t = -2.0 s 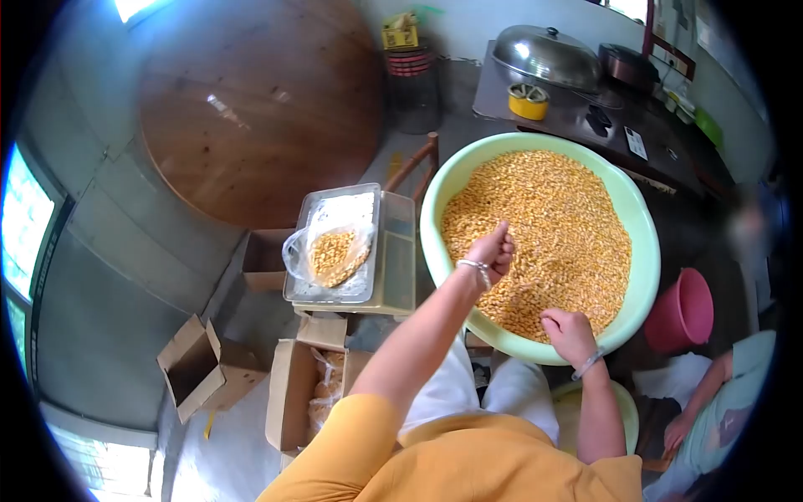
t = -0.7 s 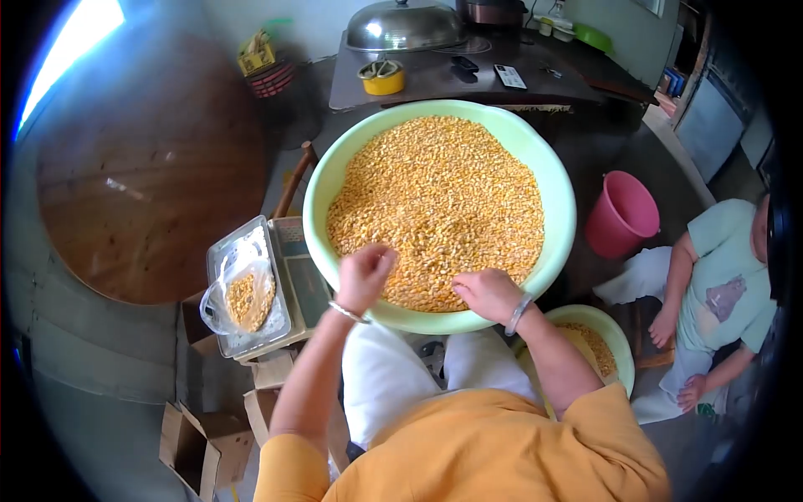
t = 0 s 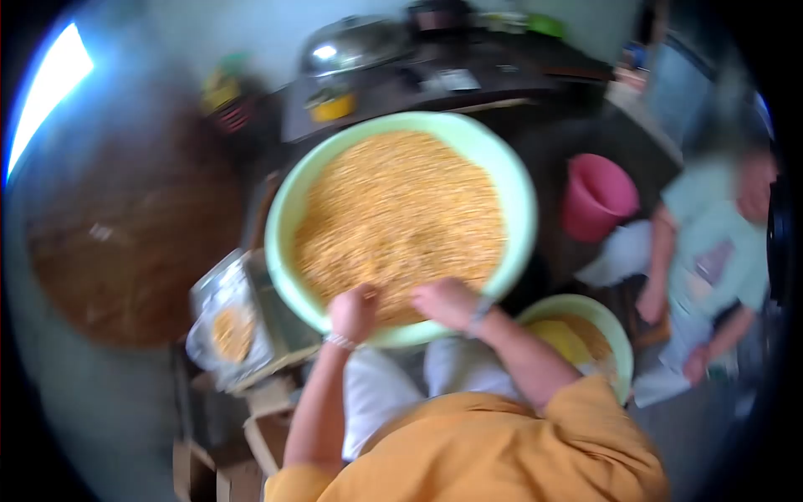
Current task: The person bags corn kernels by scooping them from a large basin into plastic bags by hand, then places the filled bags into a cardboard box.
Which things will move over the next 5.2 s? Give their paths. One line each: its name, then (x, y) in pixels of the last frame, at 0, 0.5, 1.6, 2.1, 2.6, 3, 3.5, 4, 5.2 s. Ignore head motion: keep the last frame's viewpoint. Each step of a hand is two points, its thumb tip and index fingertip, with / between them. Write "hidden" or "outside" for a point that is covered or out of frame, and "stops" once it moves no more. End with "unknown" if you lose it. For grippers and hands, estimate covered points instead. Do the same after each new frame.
clear plastic bag of corn kernels: (228, 334) (228, 334) (231, 330) (242, 326) (231, 325) (226, 323) (221, 317) (224, 268) (373, 281)
left hand: (376, 295)/(375, 293) (367, 300)/(365, 295) (203, 343)/(197, 352) (233, 301)/(236, 314) (199, 310)/(202, 311) (187, 307)/(187, 307) (161, 285)/(167, 289) (153, 222)/(163, 218) (327, 257)/(323, 258)
right hand: (418, 303)/(424, 304) (416, 300)/(418, 299) (413, 301)/(414, 299) (415, 300)/(417, 299) (413, 299)/(415, 299) (414, 300)/(415, 301) (415, 300)/(419, 302) (417, 296)/(420, 298) (400, 231)/(390, 245)

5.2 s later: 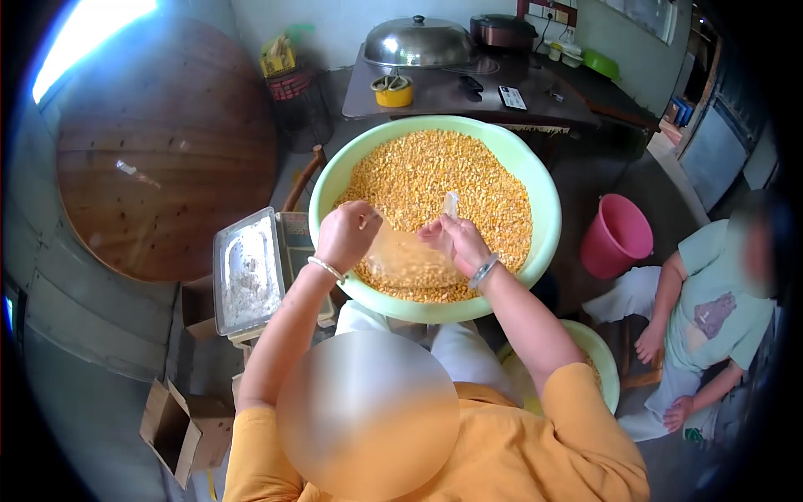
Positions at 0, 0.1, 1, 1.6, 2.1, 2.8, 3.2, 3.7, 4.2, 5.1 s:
clear plastic bag of corn kernels: (406, 257) (408, 258) (431, 262) (425, 258) (439, 262) (426, 265) (421, 261) (420, 258) (419, 259) (430, 266)
left hand: (378, 220)/(372, 220) (391, 217)/(385, 212) (417, 275)/(426, 242) (416, 224)/(418, 218) (430, 248)/(433, 237) (420, 235)/(429, 232) (413, 234)/(417, 228) (401, 223)/(394, 210) (391, 219)/(394, 216) (434, 248)/(426, 245)
right hand: (443, 215)/(431, 225) (442, 212)/(429, 221) (430, 219)/(415, 234) (428, 222)/(423, 239) (439, 225)/(431, 240) (427, 237)/(433, 235) (434, 231)/(427, 230) (429, 236)/(426, 233) (437, 233)/(429, 232) (435, 226)/(429, 226)

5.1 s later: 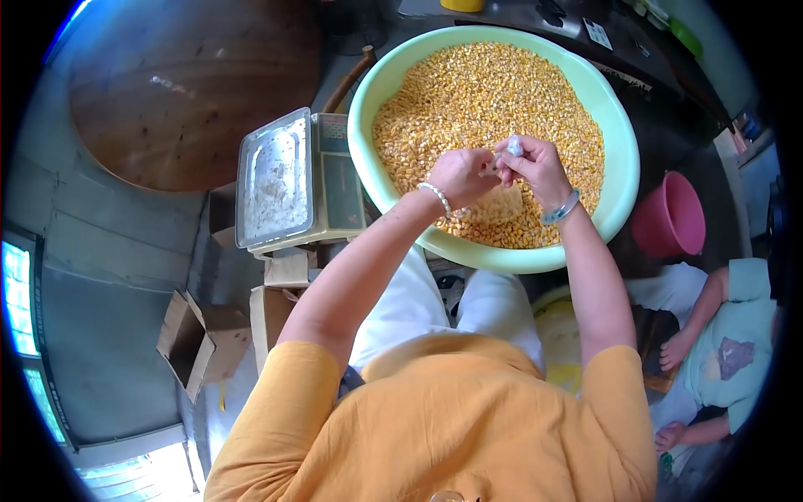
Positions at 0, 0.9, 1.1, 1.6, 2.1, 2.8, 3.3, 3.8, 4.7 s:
clear plastic bag of corn kernels: (489, 200) (266, 202) (229, 275) (292, 339) (305, 321) (304, 324) (302, 321) hidden hidden
left hand: (497, 178)/(487, 172) (253, 170)/(254, 169) (219, 252)/(219, 253) (278, 326)/(278, 327) (302, 314)/(299, 316) (310, 333)/(307, 323) (310, 333)/(304, 321) (308, 290)/(307, 285) (486, 182)/(481, 157)
right hand: (505, 152)/(496, 151) (534, 132)/(526, 130) (522, 140)/(514, 139) (513, 153)/(506, 154) (510, 166)/(507, 167) (503, 173)/(499, 176) (499, 180)/(495, 182) (499, 216)/(492, 209) (585, 357)/(580, 356)

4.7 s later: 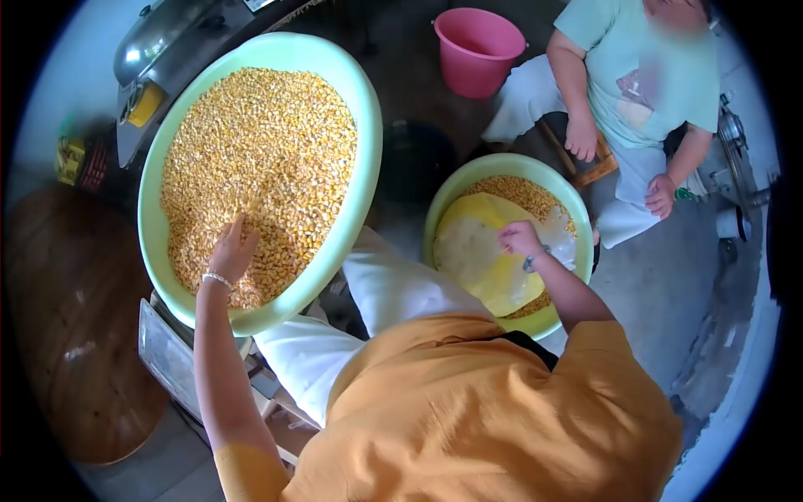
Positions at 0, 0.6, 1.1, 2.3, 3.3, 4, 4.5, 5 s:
thin clear plastic bag: (470, 247) (463, 248) (481, 248) (235, 254) (227, 274) (206, 274) (220, 260) (223, 257)
left hand: (256, 233)/(241, 215) (246, 255)/(244, 250) (240, 256)/(238, 249) (209, 266)/(219, 256) (206, 274)/(205, 263) (180, 291)/(166, 285) (233, 276)/(217, 265) (238, 286)/(218, 261)
right hand: (504, 235)/(499, 239) (468, 229)/(471, 229) (503, 229)/(503, 234) (244, 183)/(247, 165) (214, 251)/(202, 249) (230, 247)/(225, 235) (236, 242)/(214, 233) (252, 245)/(241, 235)

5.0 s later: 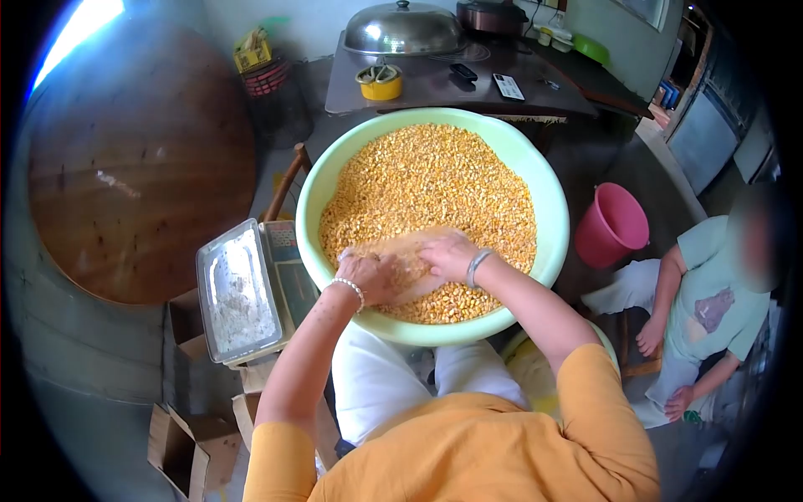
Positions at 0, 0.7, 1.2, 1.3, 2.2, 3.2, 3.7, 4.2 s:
thin clear plastic bag: (404, 264) (411, 242) (403, 243) (405, 244) (407, 244) (406, 259) (404, 245) (405, 246)
left hand: (397, 293)/(389, 261) (367, 264)/(352, 228) (361, 264)/(368, 236) (362, 265)/(370, 237) (400, 258)/(403, 247) (407, 293)/(405, 251) (427, 278)/(419, 256) (414, 278)/(410, 260)
right hand: (431, 273)/(424, 259) (405, 297)/(388, 289) outside outside (425, 276)/(426, 265) (435, 264)/(424, 248) (430, 268)/(420, 254) (424, 260)/(410, 252)

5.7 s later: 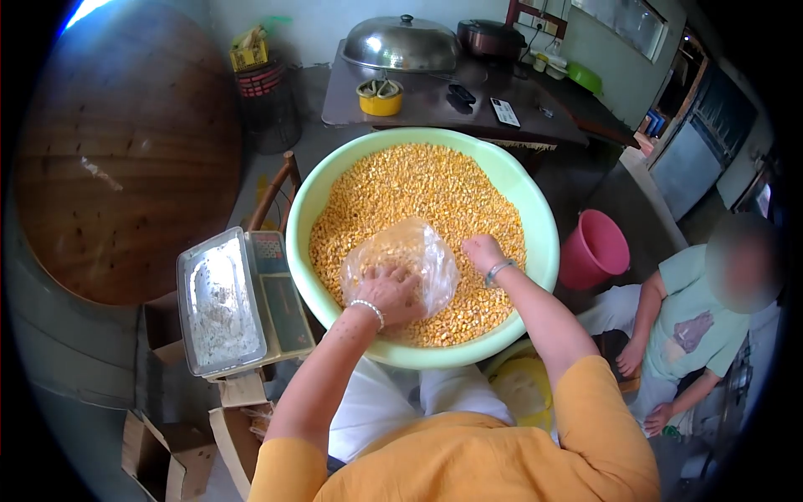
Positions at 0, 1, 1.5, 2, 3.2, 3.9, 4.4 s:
left hand: (420, 309)/(414, 278) (422, 304)/(412, 282) (365, 284)/(372, 263) (360, 264)/(333, 219) (362, 266)/(354, 266) (361, 269)/(356, 269) (359, 268)/(353, 253)
right hand: (461, 245)/(463, 252) (422, 267)/(413, 259) (454, 297)/(447, 297) (461, 260)/(469, 243) (374, 266)/(376, 274) (450, 272)/(440, 267) (449, 277)/(456, 275)

